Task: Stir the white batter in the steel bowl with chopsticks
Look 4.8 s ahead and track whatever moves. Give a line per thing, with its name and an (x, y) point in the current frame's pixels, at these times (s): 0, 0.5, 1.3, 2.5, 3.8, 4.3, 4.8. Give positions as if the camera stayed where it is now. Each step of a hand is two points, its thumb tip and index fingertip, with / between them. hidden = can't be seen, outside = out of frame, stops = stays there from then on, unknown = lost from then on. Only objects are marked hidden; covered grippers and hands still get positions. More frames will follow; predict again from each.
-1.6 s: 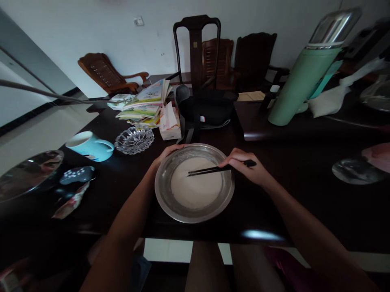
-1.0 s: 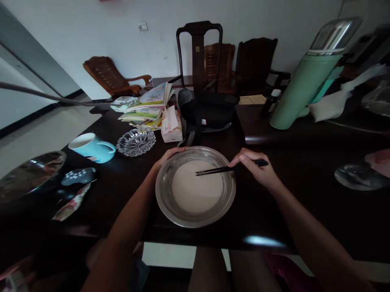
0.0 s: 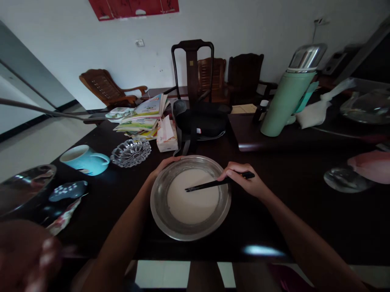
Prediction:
pair of black chopsticks: (219, 182) (218, 181) (223, 182) (224, 174) stops
right hand: (225, 171)/(219, 181) (225, 170)/(218, 179) (231, 165)/(222, 181) (231, 164)/(224, 173) stops

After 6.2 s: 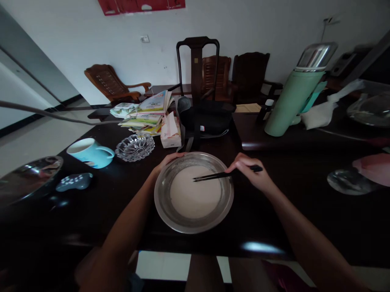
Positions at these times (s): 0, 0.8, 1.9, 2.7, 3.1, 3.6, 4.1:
pair of black chopsticks: (228, 174) (218, 183) (225, 173) (225, 183) (236, 178) stops
right hand: (234, 163)/(227, 173) (226, 173)/(219, 181) (232, 165)/(224, 173) (234, 167)/(226, 180) (243, 160)/(233, 175) stops

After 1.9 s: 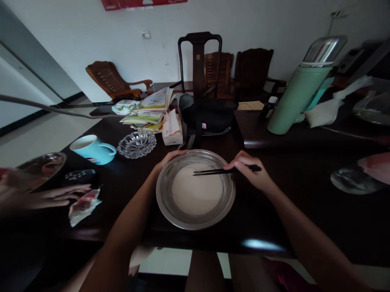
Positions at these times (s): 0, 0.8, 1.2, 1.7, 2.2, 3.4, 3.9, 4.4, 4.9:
pair of black chopsticks: (227, 170) (227, 180) (238, 175) (238, 173) (238, 173) (225, 183) (232, 178) (236, 179) (240, 174)
right hand: (234, 162)/(226, 170) (237, 164)/(228, 177) (246, 157)/(235, 172) (246, 155)/(236, 170) (244, 157)/(235, 171) (234, 165)/(226, 177) (240, 160)/(231, 174) (244, 159)/(234, 174) (249, 154)/(239, 170)

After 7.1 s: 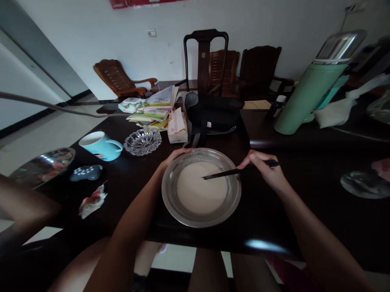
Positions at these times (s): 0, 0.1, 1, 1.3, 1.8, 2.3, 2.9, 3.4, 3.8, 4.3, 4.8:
pair of black chopsticks: (240, 170) (243, 175) (231, 174) (241, 181) (248, 174) (247, 170) (248, 173) (246, 170) (230, 172) (227, 177) (228, 180)
right hand: (248, 156)/(239, 168) (253, 154)/(243, 170) (237, 165)/(230, 172) (250, 158)/(241, 176) (258, 151)/(248, 163) (257, 151)/(246, 162) (257, 151)/(247, 167) (257, 152)/(245, 166) (236, 167)/(229, 171) (234, 170)/(227, 175) (236, 169)/(228, 177)

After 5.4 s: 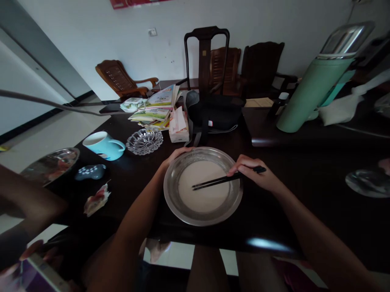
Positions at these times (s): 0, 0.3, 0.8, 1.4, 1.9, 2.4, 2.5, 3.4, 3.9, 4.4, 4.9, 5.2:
pair of black chopsticks: (229, 178) (248, 172) (240, 168) (245, 168) (243, 168) (239, 168) (246, 171) (231, 172) (232, 170) (231, 171) (228, 175) (250, 172)
right hand: (237, 167)/(229, 174) (258, 151)/(248, 166) (249, 156)/(239, 165) (253, 154)/(245, 166) (250, 155)/(241, 166) (246, 157)/(237, 166) (255, 152)/(245, 166) (238, 165)/(231, 170) (240, 163)/(232, 169) (239, 166)/(230, 169) (236, 169)/(228, 173) (260, 151)/(248, 168)

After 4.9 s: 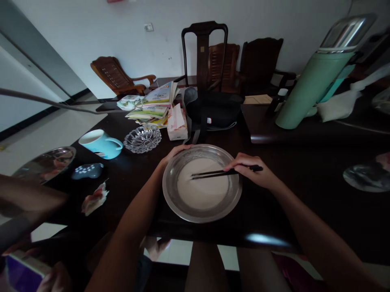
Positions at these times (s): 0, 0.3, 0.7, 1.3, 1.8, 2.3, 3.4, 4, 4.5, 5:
pair of black chopsticks: (227, 172) (249, 168) (233, 168) (231, 167) (225, 174) (230, 178) (242, 172) (243, 173) (251, 166) (242, 164)
right hand: (235, 166)/(227, 170) (259, 147)/(247, 164) (240, 161)/(231, 167) (239, 162)/(231, 166) (234, 166)/(227, 171) (239, 163)/(232, 172) (251, 152)/(241, 166) (251, 152)/(242, 167) (260, 145)/(249, 161) (251, 150)/(241, 161)

